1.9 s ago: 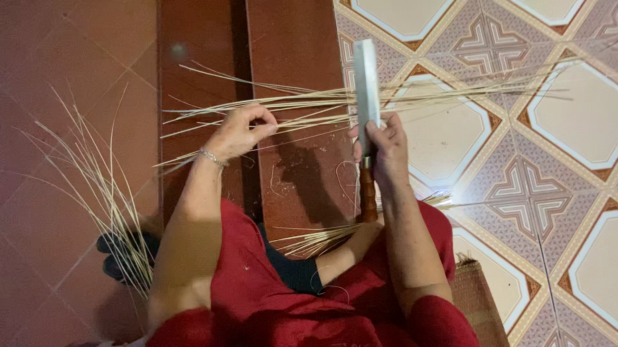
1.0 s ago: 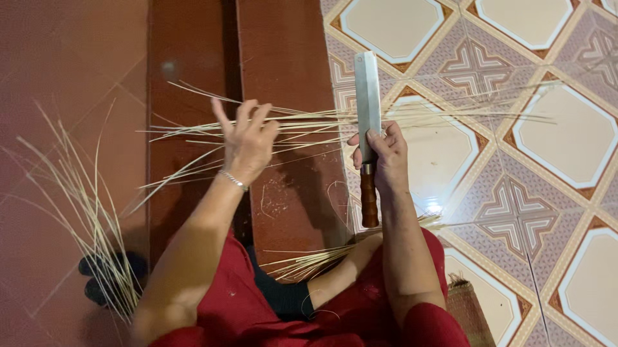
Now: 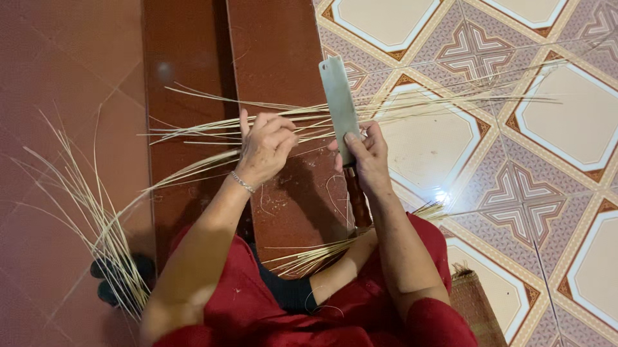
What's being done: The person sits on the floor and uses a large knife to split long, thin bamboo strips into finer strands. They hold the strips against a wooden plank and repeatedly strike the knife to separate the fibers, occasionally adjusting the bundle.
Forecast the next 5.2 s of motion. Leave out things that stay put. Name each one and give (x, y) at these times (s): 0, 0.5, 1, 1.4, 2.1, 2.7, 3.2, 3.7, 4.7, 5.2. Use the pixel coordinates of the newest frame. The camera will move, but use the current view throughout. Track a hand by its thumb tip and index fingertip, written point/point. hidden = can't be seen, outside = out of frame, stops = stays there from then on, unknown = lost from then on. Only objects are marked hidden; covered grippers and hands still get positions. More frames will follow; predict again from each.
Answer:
large knife with wooden handle: (346, 141) (339, 146) (392, 129) (469, 125) (374, 136) (334, 157) (397, 131) (323, 162) (386, 133) (355, 146)
long thin bamboo strip: (304, 142) (306, 139) (305, 138) (272, 116) (329, 122) (335, 127) (362, 123) (365, 118) (356, 91) (363, 106)
left hand: (297, 137)/(294, 140) (303, 138)/(300, 141) (292, 151)/(287, 151) (249, 130)/(251, 129) (287, 141)/(290, 146) (301, 146)/(304, 153) (263, 143)/(265, 152) (302, 143)/(304, 138) (283, 137)/(285, 137) (285, 146)/(288, 143)
right hand: (349, 133)/(350, 125) (341, 140)/(343, 131) (394, 121)/(397, 108) (480, 114)/(482, 104) (374, 125)/(375, 104) (334, 146)/(328, 132) (399, 118)/(399, 112) (320, 151)/(316, 138) (390, 121)/(393, 104) (355, 136)/(351, 120)

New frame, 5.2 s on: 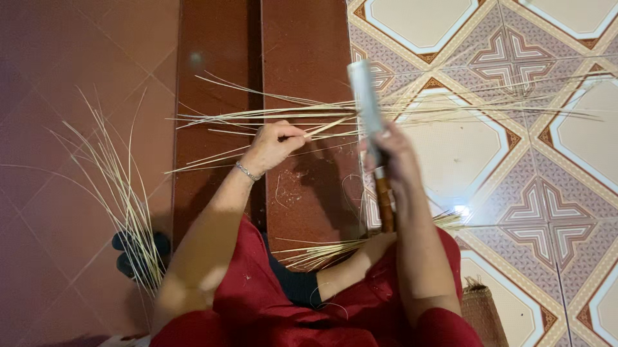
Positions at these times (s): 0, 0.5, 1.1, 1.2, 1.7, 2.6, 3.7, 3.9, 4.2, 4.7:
large knife with wooden handle: (375, 145) (331, 164) (363, 148) (362, 149) (333, 161) (336, 159) (334, 156) (354, 147) (351, 149) (346, 152)
long thin bamboo strip: (386, 104) (392, 123) (387, 122) (387, 122) (390, 120) (385, 122) (362, 127) (331, 132) stops
left hand: (304, 140)/(307, 138) (314, 141)/(315, 139) (299, 141)/(296, 140) (304, 142)/(303, 139) (313, 147)/(316, 144) (317, 150)/(318, 149) (314, 144)/(311, 146) (288, 143)/(285, 145) (287, 147)/(289, 142) (299, 145)/(296, 145)
right hand: (376, 135)/(373, 118) (330, 155)/(328, 142) (363, 134)/(365, 127) (362, 134)/(364, 127) (331, 152)/(333, 144) (334, 150)/(335, 143) (333, 147)/(335, 139) (353, 135)/(356, 130) (350, 137)/(356, 132) (346, 140)/(349, 134)

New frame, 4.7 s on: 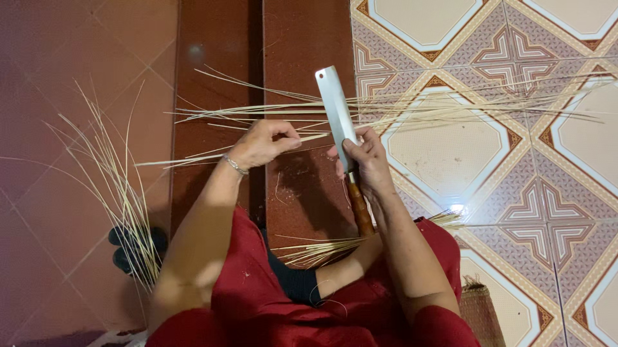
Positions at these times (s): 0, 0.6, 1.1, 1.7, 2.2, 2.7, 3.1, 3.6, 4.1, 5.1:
large knife with wooden handle: (347, 151) (335, 156) (362, 145) (342, 151) (355, 147) (353, 148) (343, 152) (355, 148) (353, 150) (366, 146)
long thin bamboo strip: (333, 134) (335, 135) (315, 128) (322, 132) (311, 130) (304, 133) (306, 139) (298, 140) (281, 145) (288, 144)
left hand: (299, 144)/(297, 144) (314, 147)/(311, 146) (271, 138)/(270, 136) (318, 139)/(315, 144) (276, 139)/(276, 140) (280, 149)/(282, 124) (314, 142)/(310, 147) (308, 142)/(308, 125) (319, 138)/(318, 140) (314, 141)/(316, 144)
right hand: (346, 139)/(349, 134) (335, 145)/(338, 138) (363, 132)/(367, 127) (342, 139)/(345, 134) (356, 133)/(361, 129) (353, 134)/(358, 130) (344, 141)/(347, 136) (355, 136)/(360, 132) (353, 139)/(358, 133) (364, 135)/(366, 127)

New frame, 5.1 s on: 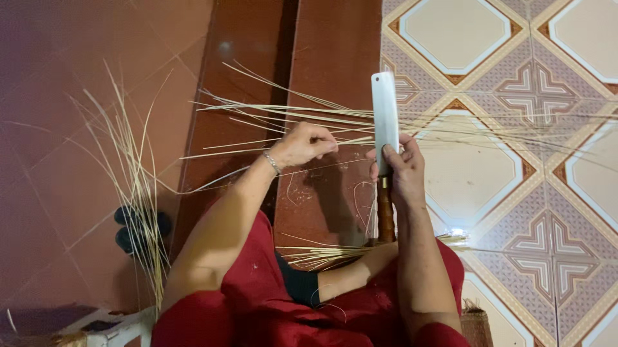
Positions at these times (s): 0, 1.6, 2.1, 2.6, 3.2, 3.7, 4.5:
large knife with wooden handle: (385, 157) (485, 166) (467, 157) (455, 151) (355, 167) (376, 161) (363, 166)
long thin bamboo strip: (309, 147) (254, 91) (187, 62) outside (299, 131) (279, 157) (274, 161)
left hand: (334, 146)/(335, 150) (247, 98)/(247, 99) unknown
right hand: (385, 146)/(387, 139) (500, 153)/(501, 146) (479, 148)/(476, 139) (459, 148)/(455, 123) (360, 160)/(343, 138) (376, 155)/(366, 132) (361, 151)/(357, 145)

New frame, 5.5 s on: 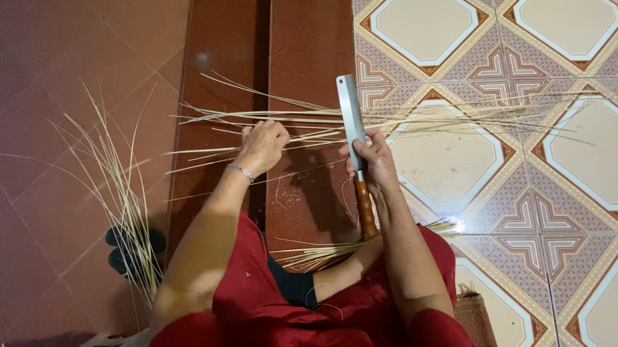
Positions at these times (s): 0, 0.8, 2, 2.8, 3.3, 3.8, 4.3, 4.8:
large knife with wooden handle: (357, 156) (352, 158) (335, 165) (344, 160) (337, 164) (362, 155) (347, 158) (374, 148)
left hand: (289, 134)/(290, 143) (279, 144)/(280, 147) (317, 147)/(316, 145) (309, 145)/(308, 147) (319, 150)/(315, 153) (304, 148)/(302, 148) (317, 152)/(316, 151) (304, 144)/(302, 148)
right hand: (355, 140)/(357, 133) (349, 143)/(355, 138) (333, 154)/(335, 144) (347, 150)/(347, 140) (337, 154)/(340, 145) (365, 142)/(366, 139) (349, 148)/(352, 143) (377, 138)/(379, 136)

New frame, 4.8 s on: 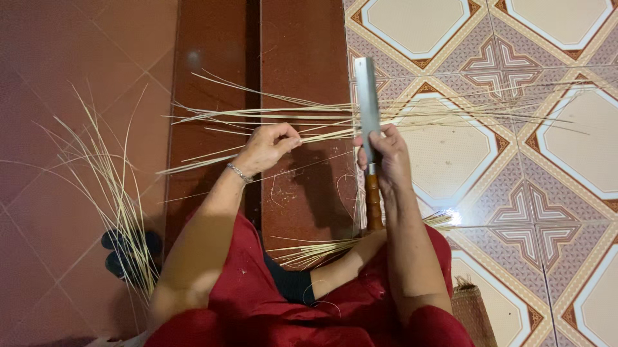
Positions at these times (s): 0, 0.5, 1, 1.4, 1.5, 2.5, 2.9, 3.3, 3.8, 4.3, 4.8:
large knife with wooden handle: (370, 143) (399, 139) (366, 146) (390, 137) (356, 149) (335, 160) (353, 151) (335, 158) (371, 144) (411, 136) (386, 143)
long thin bamboo strip: (309, 140) (299, 130) (304, 132) (298, 123) (303, 130) (314, 139) (315, 138) (315, 140) (314, 138) (280, 114) hidden
left hand: (299, 141)/(297, 145) (292, 133)/(292, 133) (295, 134)/(295, 135) (294, 127)/(295, 126) (300, 130)/(299, 132) (314, 143)/(313, 145) (313, 141)/(312, 139) (313, 144)/(305, 150) (309, 140)/(307, 142) (275, 115)/(273, 118) (36, 154)/(31, 152)
right hand: (372, 132)/(374, 130) (397, 125)/(393, 118) (368, 132)/(363, 125) (392, 129)/(384, 109) (355, 141)/(351, 116) (334, 147)/(335, 141) (351, 139)/(352, 133) (333, 148)/(333, 141) (372, 132)/(373, 133) (419, 121)/(411, 124) (383, 137)/(383, 124)

